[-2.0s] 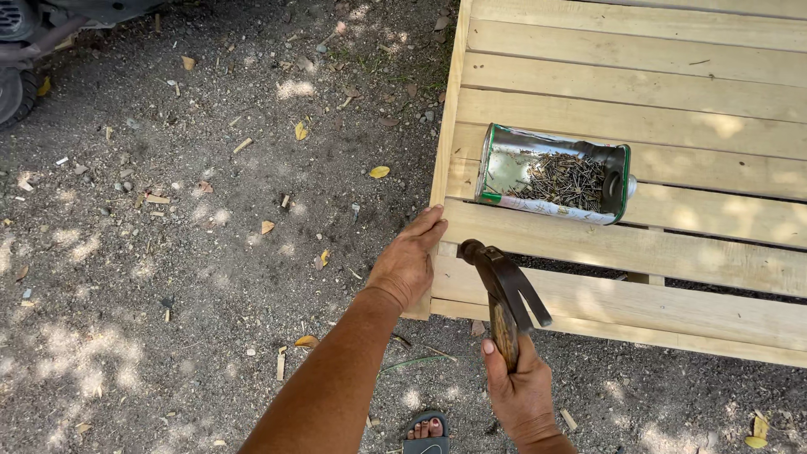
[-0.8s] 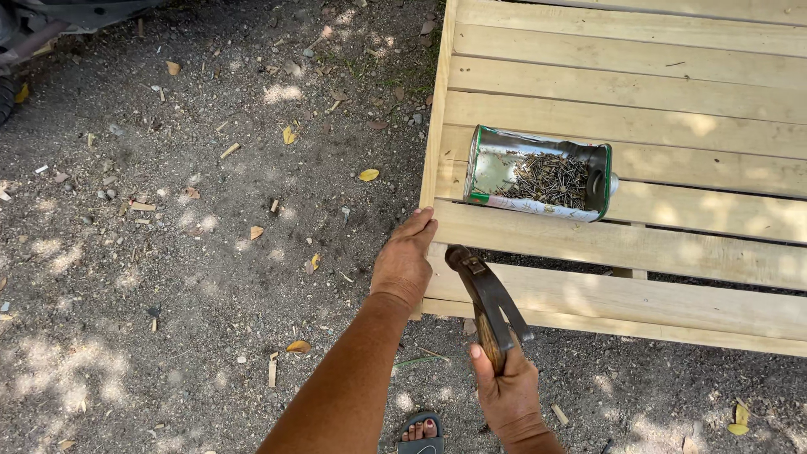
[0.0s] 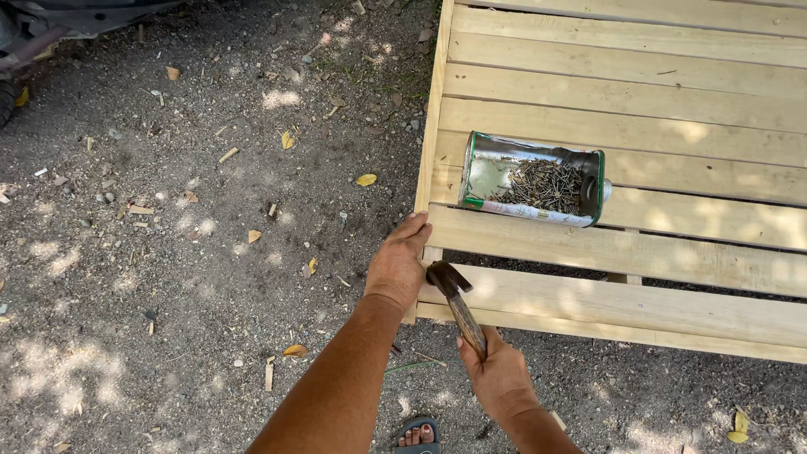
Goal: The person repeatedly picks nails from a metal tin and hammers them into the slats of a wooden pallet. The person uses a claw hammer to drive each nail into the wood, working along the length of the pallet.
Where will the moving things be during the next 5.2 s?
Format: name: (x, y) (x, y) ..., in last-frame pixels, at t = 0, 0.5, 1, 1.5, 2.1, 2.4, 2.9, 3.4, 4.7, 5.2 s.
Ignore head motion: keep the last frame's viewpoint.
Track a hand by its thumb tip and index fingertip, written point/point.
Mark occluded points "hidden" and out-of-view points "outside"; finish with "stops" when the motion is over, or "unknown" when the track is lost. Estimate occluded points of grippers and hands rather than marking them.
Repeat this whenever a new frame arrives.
claw hammer with wooden handle: (459, 306) (468, 296) (476, 291) (457, 302) (525, 295) (575, 278) (605, 268) (608, 251) (627, 250) (653, 259)
cut-open metal tin of nails: (533, 179) (533, 179) (533, 179) (533, 179) (533, 179) (533, 179) (533, 179) (533, 179) (557, 181) (604, 130)
left hand: (410, 251)/(431, 223) (417, 250)/(431, 226) (406, 252)/(430, 223) (411, 255)/(429, 226) (495, 239)/(511, 203) (527, 237)/(527, 223) (521, 219)/(504, 200) (543, 213)/(542, 210) (512, 223)/(513, 223) (586, 240)/(585, 237)
right hand: (458, 335)/(472, 342) (462, 330)/(477, 345) (464, 328)/(477, 339) (455, 335)/(466, 349) (516, 335)/(519, 350) (568, 315)/(567, 334) (601, 303)/(600, 326) (610, 284)/(612, 305) (624, 279)/(627, 305) (652, 288)/(650, 314)

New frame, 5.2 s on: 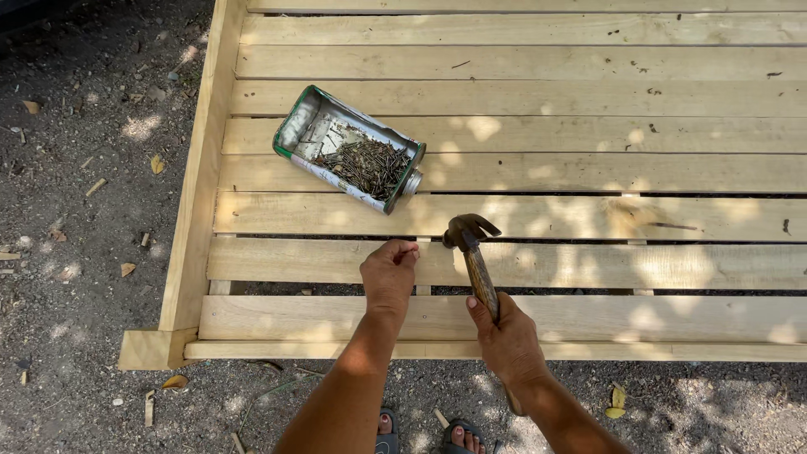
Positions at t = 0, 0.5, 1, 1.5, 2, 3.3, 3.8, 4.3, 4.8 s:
claw hammer with wooden handle: (475, 262) (473, 267) (467, 278) (464, 279) (462, 283) (491, 278) (486, 285) (477, 286) (486, 288)
small metal nail: (414, 251) (423, 257) (427, 255) (429, 256) (426, 257) (433, 263) stops
left hand: (417, 248)/(418, 245) (421, 253)/(423, 252) (428, 257)/(428, 259) (429, 258)/(428, 257) (430, 258)/(429, 259) (400, 261)/(383, 249) (397, 256)/(383, 246) (420, 278)/(401, 238) (423, 281)/(414, 241)
right hand: (469, 295)/(479, 319) (469, 303)/(484, 328) (463, 315)/(478, 336) (458, 320)/(475, 334) (464, 323)/(482, 339) (484, 316)/(495, 339) (481, 327)/(498, 350) (477, 323)/(494, 345) (483, 328)/(499, 348)

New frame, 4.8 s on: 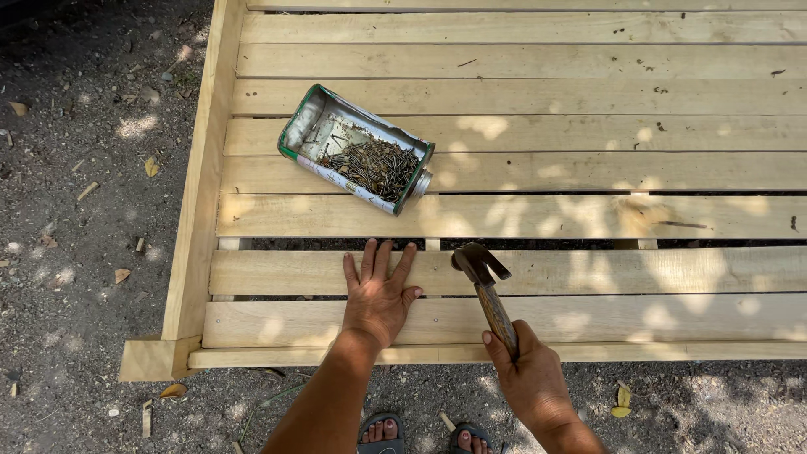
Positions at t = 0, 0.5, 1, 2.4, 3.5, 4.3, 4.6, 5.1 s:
claw hammer with wooden handle: (487, 293) (484, 293) (493, 297) (494, 294) (471, 281) (486, 281) (483, 276) (470, 265)
left hand: (423, 286)/(413, 246) (420, 281)/(409, 242) (420, 283)/(410, 243) (417, 276)/(408, 238) (420, 274)/(413, 236) (422, 275)/(412, 238) (422, 274)/(411, 239) (376, 196)/(379, 186)
right hand: (485, 333)/(501, 353) (489, 348)/(504, 360) (497, 345)/(509, 364) (500, 344)/(515, 363) (482, 331)/(499, 348) (487, 329)/(500, 344) (484, 323)/(498, 343) (468, 311)/(482, 333)

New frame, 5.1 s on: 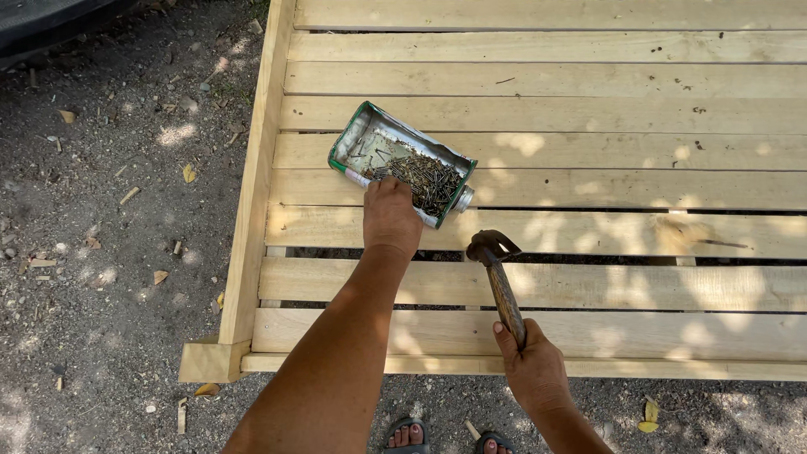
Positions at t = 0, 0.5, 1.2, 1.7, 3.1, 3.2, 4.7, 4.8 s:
claw hammer with wooden handle: (498, 277) (494, 288) (494, 288) (489, 278) (676, 316) (676, 314) (675, 323) (675, 322)
left hand: (407, 208)/(409, 198) (414, 202)/(408, 190) (422, 176)/(422, 177) (435, 171)/(436, 174) (640, 309)/(636, 307) (640, 309)/(635, 307) (611, 311)/(608, 312) (611, 311)/(608, 313)
right hand: (496, 323)/(509, 345) (493, 333)/(508, 357) (493, 329)/(508, 353) (486, 318)/(494, 341) (676, 369)/(670, 390) (676, 367)/(669, 385) (692, 381)/(683, 389) (691, 385)/(684, 394)

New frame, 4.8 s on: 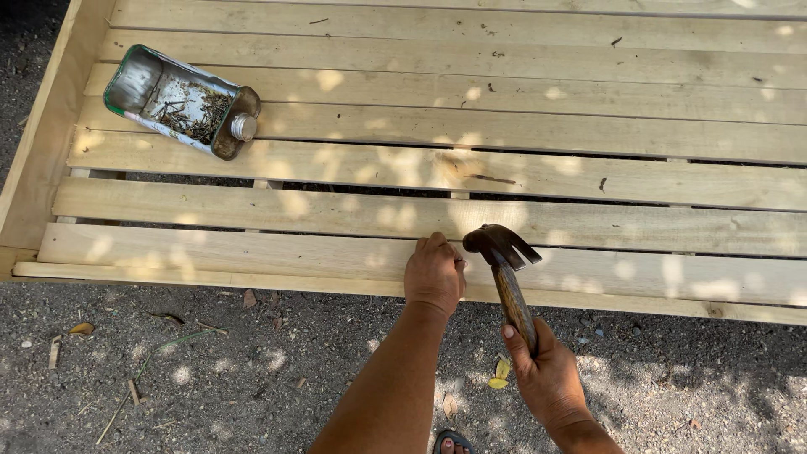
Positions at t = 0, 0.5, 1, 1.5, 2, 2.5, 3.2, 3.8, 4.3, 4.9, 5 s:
claw hammer with wooden handle: (504, 272) (509, 282) (518, 278) (504, 287) (494, 282) (512, 266) (502, 276) (496, 270) (519, 276) (500, 266) (525, 268)
left hand: (460, 265)/(456, 266) (462, 263)/(454, 268) (462, 265)/(457, 260) (444, 263)/(446, 255) (434, 266)/(442, 250) (432, 269)/(440, 246) (434, 268)/(438, 245) (437, 264)/(440, 240) (437, 266)/(436, 238) (435, 266)/(441, 241) (434, 267)/(442, 244)
right hand: (503, 328)/(510, 342) (506, 335)/(520, 344) (516, 333)/(528, 346) (502, 335)/(516, 349) (498, 336)/(513, 353) (516, 324)/(526, 341) (502, 330)/(515, 340) (502, 327)/(515, 340) (510, 326)/(519, 331) (507, 324)/(513, 334) (512, 320)/(520, 327)

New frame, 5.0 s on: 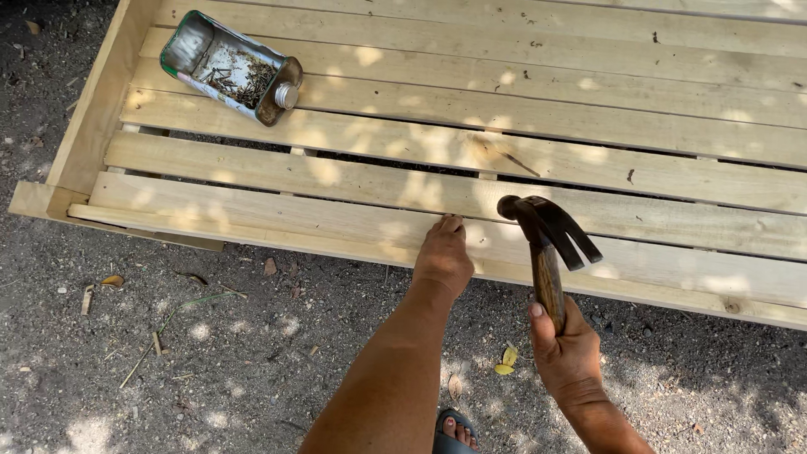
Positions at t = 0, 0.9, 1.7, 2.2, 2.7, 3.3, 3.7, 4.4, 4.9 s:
claw hammer with wooden handle: (543, 257) (515, 257) (509, 248) (521, 253) (487, 198) (386, 96) (347, 81) (352, 91) (362, 109)
left hand: (452, 251)/(462, 230) (451, 251)/(457, 225) (450, 249)/(460, 227) (448, 253)/(457, 228) (426, 204)/(421, 175) (326, 119)/(324, 99) (296, 138)/(299, 124) (315, 112)/(324, 113) (297, 116)/(304, 107)
right hand: (527, 306)/(533, 315) (514, 304)/(523, 316) (517, 301)/(528, 319) (518, 299)/(531, 316) (487, 251)/(496, 272) (382, 143)/(402, 165) (342, 126)/(365, 151) (346, 134)/(367, 159) (356, 150)/(377, 178)

